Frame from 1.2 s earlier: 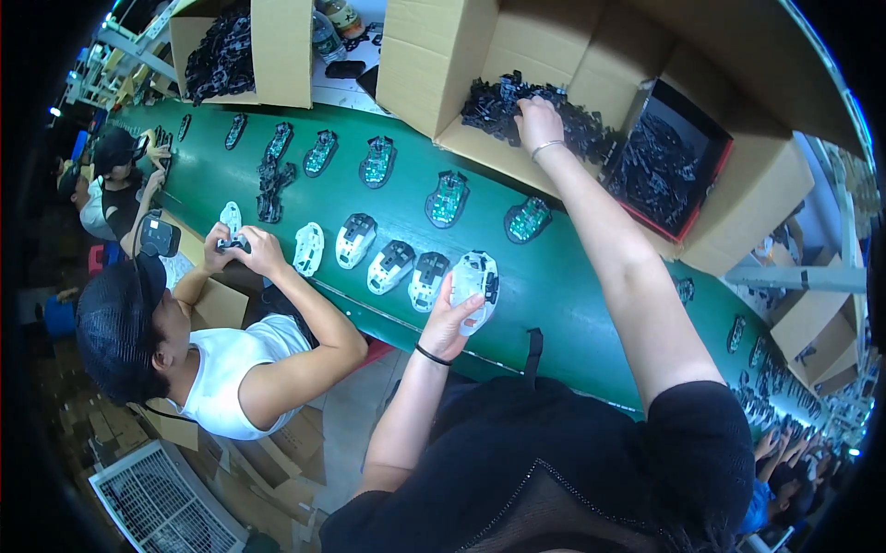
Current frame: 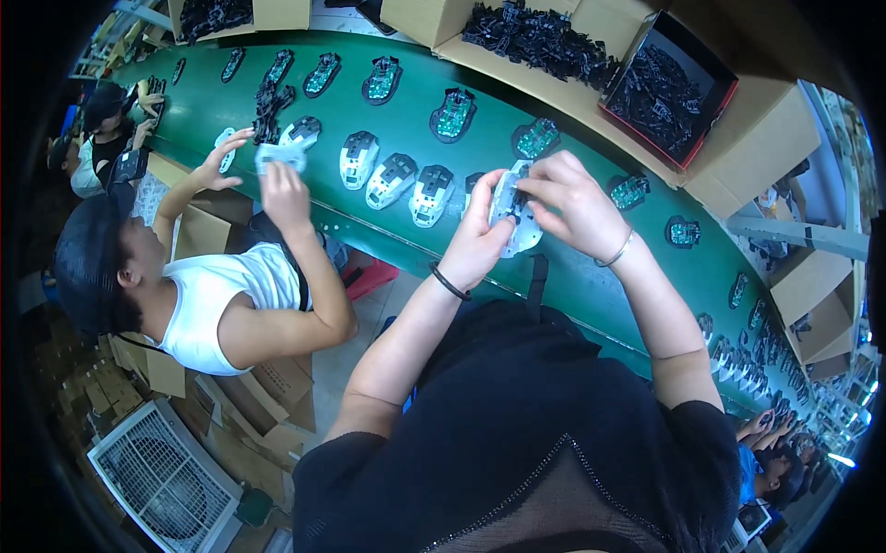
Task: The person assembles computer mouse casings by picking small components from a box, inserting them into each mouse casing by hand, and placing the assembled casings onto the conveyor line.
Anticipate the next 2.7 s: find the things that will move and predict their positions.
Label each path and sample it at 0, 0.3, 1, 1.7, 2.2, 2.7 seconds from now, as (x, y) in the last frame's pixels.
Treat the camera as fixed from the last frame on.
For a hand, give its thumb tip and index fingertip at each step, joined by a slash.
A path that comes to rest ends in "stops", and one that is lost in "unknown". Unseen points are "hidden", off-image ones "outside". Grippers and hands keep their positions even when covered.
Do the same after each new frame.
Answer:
white and black mouse casing: (515, 210) (513, 204) (603, 248) (692, 325) stops
white and black mouse casing: (472, 191) (472, 191) (472, 191) (510, 203) (497, 192) (531, 179)
small black plastic component: (521, 198) (512, 195) (587, 236) hidden hidden hidden
left hand: (516, 222)/(510, 170) (507, 218)/(500, 166) (549, 232)/(543, 194) (496, 220)/(499, 188) (495, 209)/(498, 184) (544, 215)/(532, 168)
right hand: (538, 206)/(529, 189) (539, 201)/(558, 168) (595, 254)/(598, 235) (659, 182)/(660, 175) (625, 71)/(627, 67) (547, 177)/(548, 157)

